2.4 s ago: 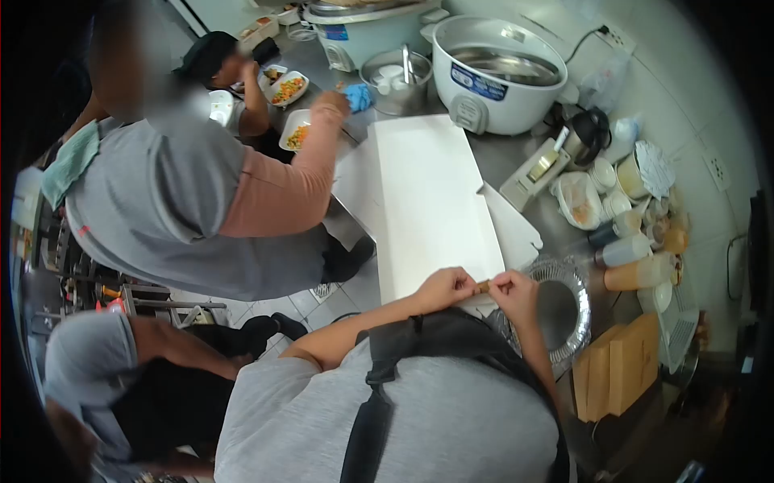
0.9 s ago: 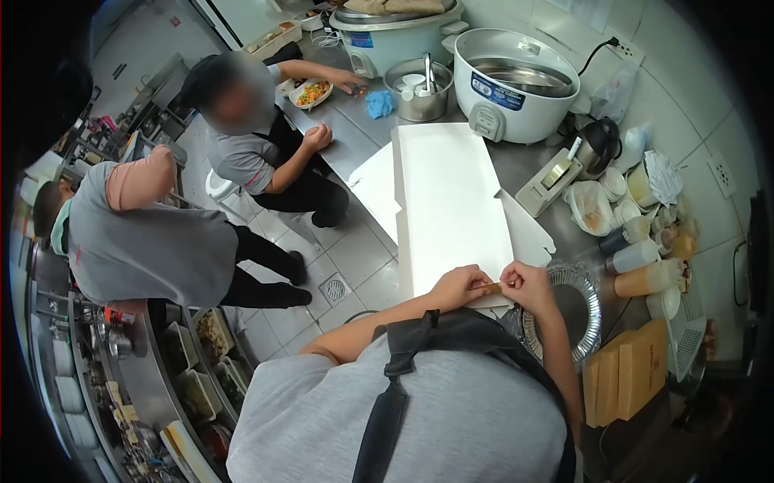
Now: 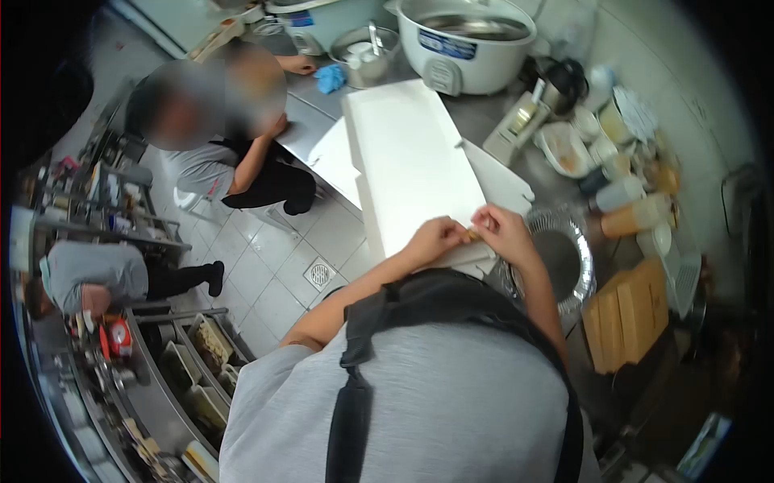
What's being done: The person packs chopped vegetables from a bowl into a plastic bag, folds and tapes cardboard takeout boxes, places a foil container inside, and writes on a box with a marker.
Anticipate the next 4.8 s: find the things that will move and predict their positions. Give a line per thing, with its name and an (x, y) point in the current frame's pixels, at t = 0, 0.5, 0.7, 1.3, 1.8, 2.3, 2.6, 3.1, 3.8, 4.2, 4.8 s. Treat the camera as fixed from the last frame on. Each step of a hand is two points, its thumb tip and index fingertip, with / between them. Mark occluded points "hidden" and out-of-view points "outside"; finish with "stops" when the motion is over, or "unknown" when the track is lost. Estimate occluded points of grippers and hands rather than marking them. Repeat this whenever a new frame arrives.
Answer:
brown and white cardboard takeout box: (409, 169) (412, 170) (411, 166) (405, 165) (410, 160) (419, 154) stops
left hand: (464, 238)/(462, 237) (462, 238)/(458, 237) (464, 237)/(457, 236) (466, 233)/(460, 231) (400, 257)/(395, 242) (399, 261)/(397, 249) (406, 229)/(400, 222) (403, 231)/(397, 229) (416, 240)/(413, 237) (409, 222)/(388, 189) (362, 203)/(359, 170)
right hand: (482, 229)/(483, 222) (480, 232)/(492, 229) (483, 234)/(485, 230) (485, 225)/(487, 224) (470, 244)/(472, 212) (413, 249)/(418, 251) (428, 220)/(430, 223) (427, 222)/(431, 226) (439, 234)/(441, 229) (430, 223)/(427, 208) (355, 297)/(356, 295)

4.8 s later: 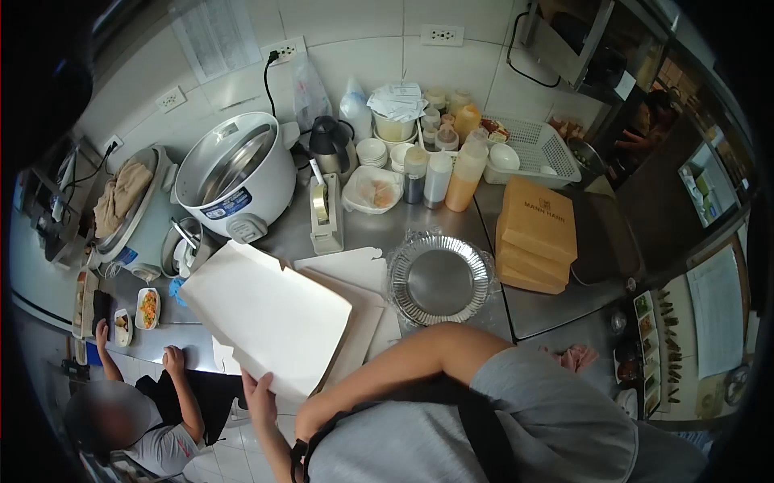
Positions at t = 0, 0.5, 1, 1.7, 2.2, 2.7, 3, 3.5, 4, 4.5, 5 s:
brown and white cardboard takeout box: (266, 316) (220, 357) (216, 345) (254, 350) (263, 343) (259, 350) (255, 348) (255, 343) (250, 338) (257, 322) (283, 323)
left hand: (271, 378)/(249, 356) (220, 423)/(205, 397) (203, 411)/(194, 387) (256, 333)/(248, 318) (338, 351)/(334, 353) (330, 352)/(328, 353) (328, 351)/(326, 351) (325, 349)/(320, 353) (324, 345)/(319, 337) (301, 286)/(300, 273) (309, 272)/(307, 268)
right hand: (319, 447)/(321, 443) (310, 453)/(314, 447) (294, 452)/(301, 447) (291, 429)/(294, 425) (365, 342)/(360, 331) (343, 344)/(347, 342) (338, 352)/(342, 350) (338, 349)/(342, 348) (342, 344)/(344, 336) (317, 291)/(317, 257) (319, 278)/(314, 256)

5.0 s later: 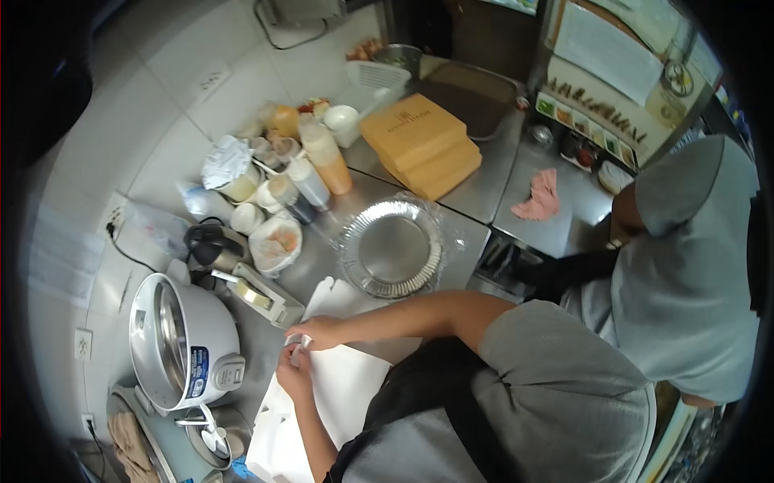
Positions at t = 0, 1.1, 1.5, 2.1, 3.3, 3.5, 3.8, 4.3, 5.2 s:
brown and white cardboard takeout box: (329, 405) (327, 399) (312, 407) (308, 423) (342, 410) (344, 409) (340, 410) (310, 404) (310, 402)
left hand: (301, 350)/(296, 349) (302, 348)/(298, 346) (293, 373)/(292, 371) (276, 378)/(272, 380) (333, 454)/(335, 457) (334, 446)/(336, 448) (316, 461)/(311, 464) (304, 446)/(303, 451) (308, 441)/(308, 446)
right hand: (312, 345)/(290, 336) (307, 340)/(301, 341) (303, 344)/(301, 344) (286, 332)/(277, 329) (320, 363)/(319, 355) (321, 372)/(320, 363) (293, 380)/(290, 373) (322, 319)/(316, 302) (366, 238)/(349, 214)

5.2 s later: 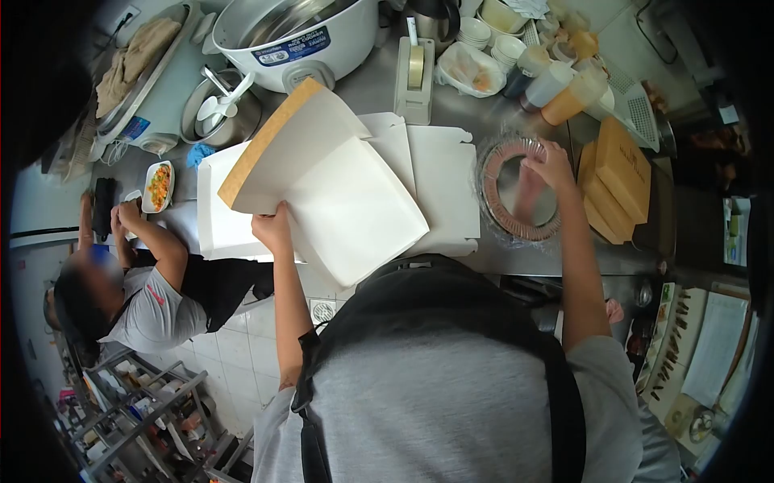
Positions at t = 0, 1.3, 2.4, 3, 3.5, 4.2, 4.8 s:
brown and white cardboard takeout box: (329, 179) (324, 181) (319, 168) (340, 233) (310, 200) (321, 200) (334, 178)
round foil container: (524, 190) (528, 187) (351, 216) hidden hidden hidden hidden
left hand: (283, 201)/(276, 204) (281, 203)/(274, 207) (264, 203)/(272, 193) (308, 234)/(292, 222) (301, 230)/(281, 218) (325, 232)/(295, 235) (316, 228)/(306, 219)
right hand: (528, 161)/(541, 136) (552, 149)/(555, 138) (370, 127)/(365, 137) (387, 188)/(379, 164) (386, 170)/(382, 160) (399, 183)/(390, 182) (402, 192)/(399, 184)

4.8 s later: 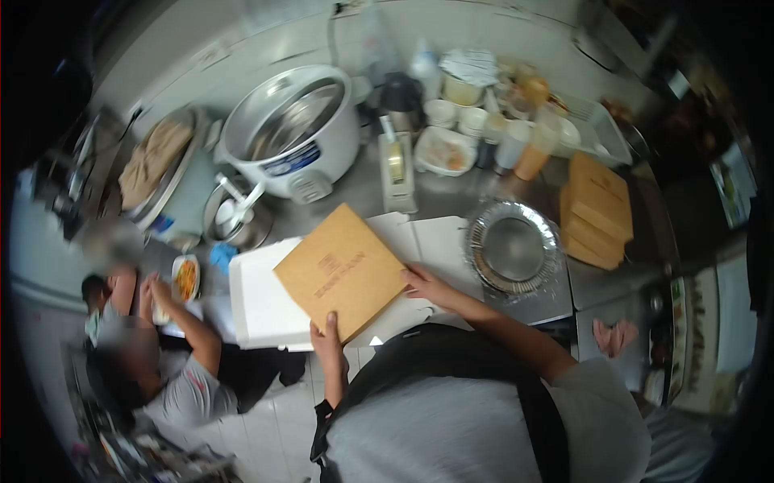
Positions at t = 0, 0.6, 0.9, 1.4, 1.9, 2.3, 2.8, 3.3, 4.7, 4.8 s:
brown and white cardboard takeout box: (341, 272) (597, 187) (595, 184) stops
brown and white cardboard takeout box: (272, 299) (328, 283) (320, 279) (316, 286) (302, 301) (296, 303) (295, 301) (295, 302) (296, 312) (295, 310)
left hand: (332, 315)/(323, 308) (367, 327)/(366, 322) (376, 318)/(370, 303) (397, 305)/(390, 310) (389, 316)/(387, 292) (386, 283)/(380, 278) (377, 282)/(376, 281) (384, 287)/(377, 282) (370, 368)/(365, 356) (376, 363)/(372, 356)
right hand: (400, 276)/(398, 269) (635, 218)/(630, 209) (637, 212)/(644, 210) (415, 295)/(402, 279) (401, 268)/(386, 267) (403, 266)/(387, 261) (398, 260)/(391, 259) (381, 270)/(380, 266) (385, 319)/(365, 319) (386, 335)/(377, 332)

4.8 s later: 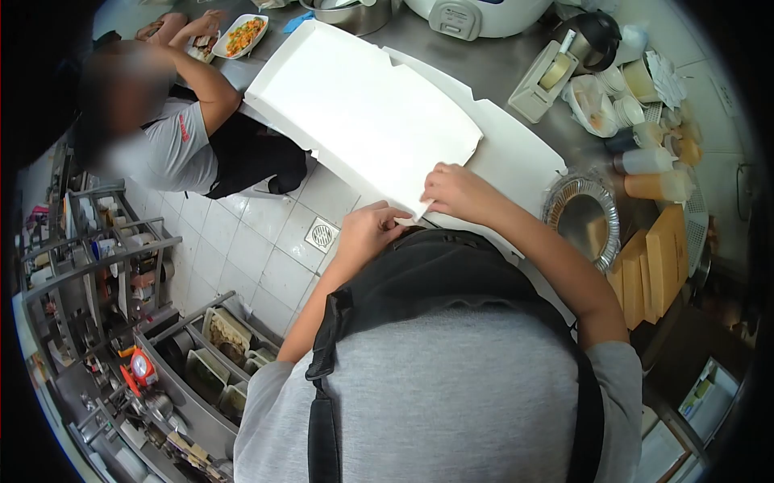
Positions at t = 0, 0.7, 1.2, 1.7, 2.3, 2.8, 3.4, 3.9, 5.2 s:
brown and white cardboard takeout box: (360, 115) (365, 113) (364, 106) (367, 93) outside (474, 64) (451, 101) (429, 109) (445, 99)
left hand: (403, 227)/(405, 218) (411, 220)/(402, 222) (417, 210)/(406, 212) (425, 195)/(413, 187) (444, 53)/(427, 48) (474, 201)/(496, 176) (463, 219)/(462, 212) (503, 196)/(505, 192) (488, 194)/(477, 193)
right hand: (435, 207)/(429, 197) (422, 192)/(426, 193) (426, 196)/(428, 194) (440, 181)/(436, 178) (526, 139)/(570, 93) (518, 136)/(528, 119) (503, 215)/(491, 205) (534, 187)/(527, 169) (500, 209)/(508, 209)

